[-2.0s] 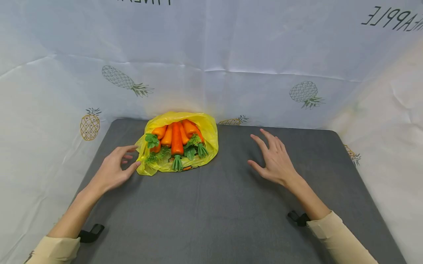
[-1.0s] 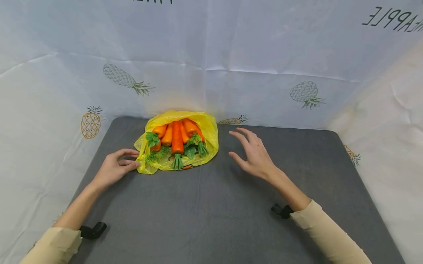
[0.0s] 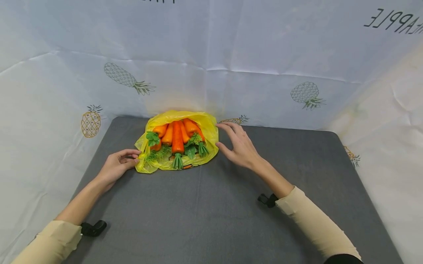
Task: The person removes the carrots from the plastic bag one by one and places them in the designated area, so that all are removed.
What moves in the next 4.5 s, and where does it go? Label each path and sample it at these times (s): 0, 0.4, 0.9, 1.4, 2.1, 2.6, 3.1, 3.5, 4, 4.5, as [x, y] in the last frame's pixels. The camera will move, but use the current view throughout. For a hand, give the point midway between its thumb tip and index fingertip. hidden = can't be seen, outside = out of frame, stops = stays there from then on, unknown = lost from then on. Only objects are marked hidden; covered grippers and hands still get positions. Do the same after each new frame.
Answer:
orange carrot with feathery leaves: [190, 128] [190, 128] [190, 128] [190, 128] [190, 127] [190, 127] [191, 127] [195, 129] [205, 131] [225, 129]
right hand: [215, 134] [207, 132] [197, 128] [192, 126] [189, 128] [189, 128] [191, 128] [196, 132] [207, 135] [227, 134]

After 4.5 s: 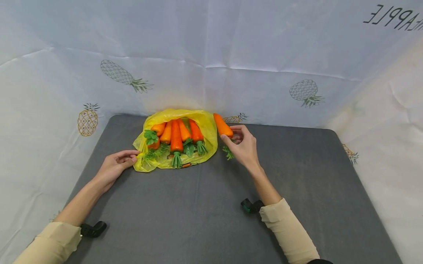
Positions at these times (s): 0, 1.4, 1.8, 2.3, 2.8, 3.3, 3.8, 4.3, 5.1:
orange carrot with feathery leaves: [223, 128] [229, 133] stops
right hand: [226, 133] [232, 138] [231, 140] [233, 140] [234, 133] [222, 129] [204, 130] [196, 130] [193, 132]

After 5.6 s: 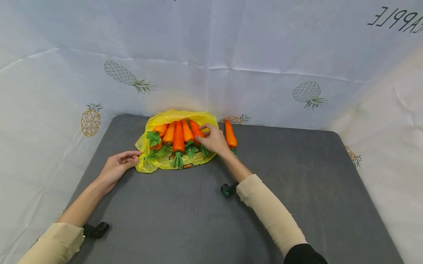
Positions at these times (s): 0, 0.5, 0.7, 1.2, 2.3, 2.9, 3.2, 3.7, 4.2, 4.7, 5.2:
long red-orange carrot with green stalks: [197, 133] [201, 135] [202, 136] [205, 138] [238, 131] [240, 135] [240, 136] [240, 137] [240, 137] [242, 138] [244, 138]
right hand: [196, 133] [201, 135] [202, 137] [206, 139] [240, 133] [244, 136] [244, 137] [243, 138] [242, 138] [244, 136] [248, 133]

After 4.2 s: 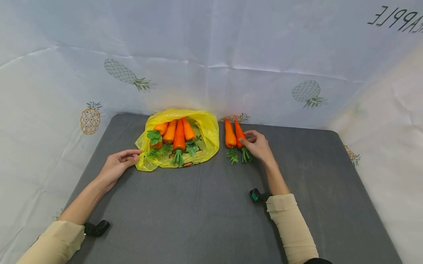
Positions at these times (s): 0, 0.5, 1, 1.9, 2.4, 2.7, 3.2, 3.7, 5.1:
orange carrot with broad leaves: [188, 131] [188, 131] [188, 131] [188, 131] [188, 131] [188, 131] [188, 131] [188, 131] [198, 136]
right hand: [242, 137] [245, 135] [249, 132] [229, 126] [210, 125] [201, 128] [190, 129] [186, 131] [196, 142]

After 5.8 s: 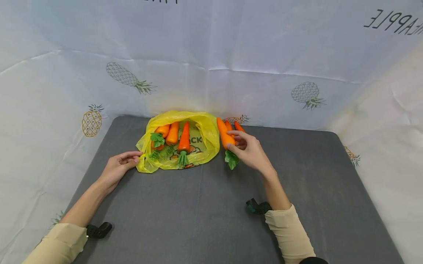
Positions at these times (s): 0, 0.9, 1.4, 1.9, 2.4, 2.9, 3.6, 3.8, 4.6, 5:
orange carrot with broad leaves: [225, 135] [256, 133] [259, 136] [258, 138] [258, 138] [256, 139] [251, 137] stops
right hand: [227, 140] [259, 138] [262, 139] [261, 142] [260, 142] [257, 143] [254, 142] [255, 140] [240, 134] [223, 136]

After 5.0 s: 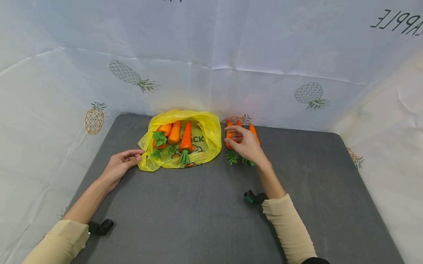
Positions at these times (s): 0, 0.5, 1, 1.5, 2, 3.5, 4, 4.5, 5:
long red-orange carrot with green stalks: [186, 139] [186, 139] [186, 139] [186, 138] [187, 139] [201, 138] [217, 134] [239, 131] [261, 131]
right hand: [226, 135] [207, 138] [191, 141] [180, 143] [179, 146] [197, 145] [214, 140] [238, 135] [260, 135]

